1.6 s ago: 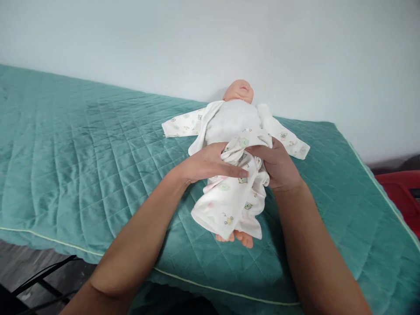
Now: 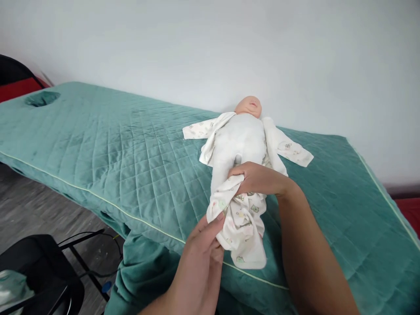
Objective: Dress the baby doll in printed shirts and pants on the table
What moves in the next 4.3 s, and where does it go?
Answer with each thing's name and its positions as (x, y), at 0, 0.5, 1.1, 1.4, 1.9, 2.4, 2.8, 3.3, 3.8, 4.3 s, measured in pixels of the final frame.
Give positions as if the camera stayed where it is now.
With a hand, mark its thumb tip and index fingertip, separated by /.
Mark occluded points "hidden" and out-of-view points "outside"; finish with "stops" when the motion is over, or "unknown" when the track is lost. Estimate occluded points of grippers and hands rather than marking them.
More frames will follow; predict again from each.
white printed baby pants: (239, 219) (231, 221) (231, 216) (229, 209) (225, 193) (226, 189) (229, 186) (230, 187) (233, 184) (232, 183)
left hand: (225, 208)/(236, 200) (209, 226)/(211, 215) (208, 211)/(213, 208) (207, 189)/(208, 196) (210, 158)/(214, 157) (211, 154)/(215, 151) stops
right hand: (230, 194)/(230, 189) (232, 198)/(231, 194) (226, 196)/(232, 190) (228, 193)/(225, 184) (228, 178)/(222, 170) (230, 169)/(229, 166) (244, 164)/(243, 163) (257, 173)/(258, 171) (259, 159)/(264, 158) (261, 155)/(263, 161)

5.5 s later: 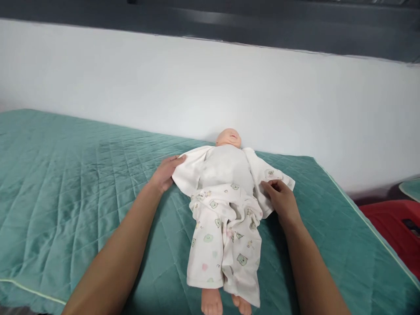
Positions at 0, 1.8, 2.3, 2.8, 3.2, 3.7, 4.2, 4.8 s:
white printed baby pants: (226, 233) (227, 234) (228, 236) (226, 235) (224, 245) (223, 245) (222, 242) (224, 232)
white printed baby shirt: (192, 169) (185, 163) stops
left hand: (189, 157)/(190, 161) (204, 206)/(209, 204) (200, 208)/(202, 209) (197, 197)/(199, 200) (217, 199)/(217, 194) (214, 207)/(211, 207) (218, 192)/(218, 192) (203, 177)/(201, 179)
right hand: (261, 181)/(266, 187) (249, 205)/(240, 201) (249, 204)/(239, 197) (251, 201)/(249, 203) (243, 210)/(244, 205) (241, 216)/(243, 219) (232, 210)/(231, 204) (250, 201)/(261, 214)

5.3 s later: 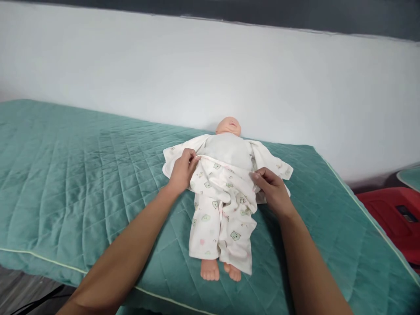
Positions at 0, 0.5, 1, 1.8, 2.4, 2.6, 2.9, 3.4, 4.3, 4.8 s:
left hand: (199, 156)/(196, 158) (208, 162)/(203, 165) (204, 176)/(203, 174) (198, 155)/(194, 156) (205, 155)/(201, 157) (207, 155)/(201, 157) (207, 156)/(201, 158) (206, 166)/(203, 166) (204, 173)/(203, 169) (205, 168)/(207, 167)
right hand: (251, 172)/(256, 180) (251, 165)/(252, 173) (252, 166)/(253, 174) (250, 172)/(250, 172) (247, 173)/(246, 171) (243, 174)/(245, 169) (244, 174)/(245, 170) (244, 174)/(245, 171) stops

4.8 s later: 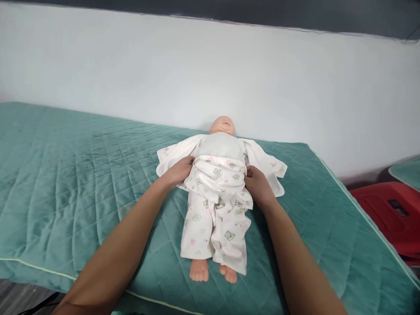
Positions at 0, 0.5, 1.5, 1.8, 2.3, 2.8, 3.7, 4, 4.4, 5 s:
left hand: (199, 168)/(201, 167) (209, 170)/(210, 164) (207, 166)/(209, 162) (207, 170)/(209, 164) (208, 162)/(211, 160) (204, 165)/(207, 164) (197, 162)/(197, 161) (197, 154)/(199, 151) (204, 158)/(203, 156) (205, 156)/(204, 158)

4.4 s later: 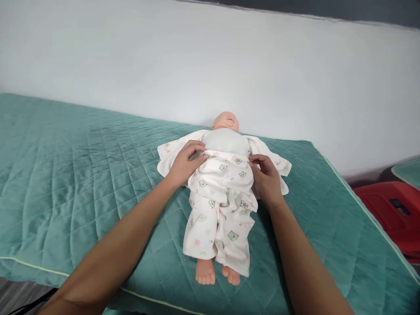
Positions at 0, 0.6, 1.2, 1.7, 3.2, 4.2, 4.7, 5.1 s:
white printed baby pants: (220, 206) (220, 207) (225, 198) (225, 200) (226, 201) (224, 196) stops
left hand: (208, 155)/(206, 153) (208, 152)/(207, 155) (211, 137)/(209, 141) (206, 143)/(204, 149) (199, 163)/(206, 158) (201, 160)/(205, 157) (198, 158)/(200, 160) (200, 159)/(205, 162)
right hand: (248, 162)/(250, 159) (238, 167)/(247, 169) (239, 141)/(245, 150) (253, 144)/(254, 151) (243, 161)/(241, 162) unknown

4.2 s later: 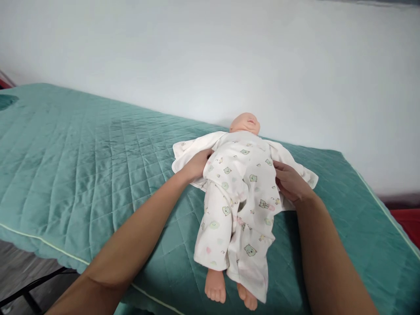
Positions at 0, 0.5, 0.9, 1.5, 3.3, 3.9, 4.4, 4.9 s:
left hand: (218, 163)/(221, 161) (214, 161)/(216, 162) (217, 162)/(221, 166) (231, 157)/(232, 156) (223, 152)/(232, 158) (225, 148)/(233, 158) unknown

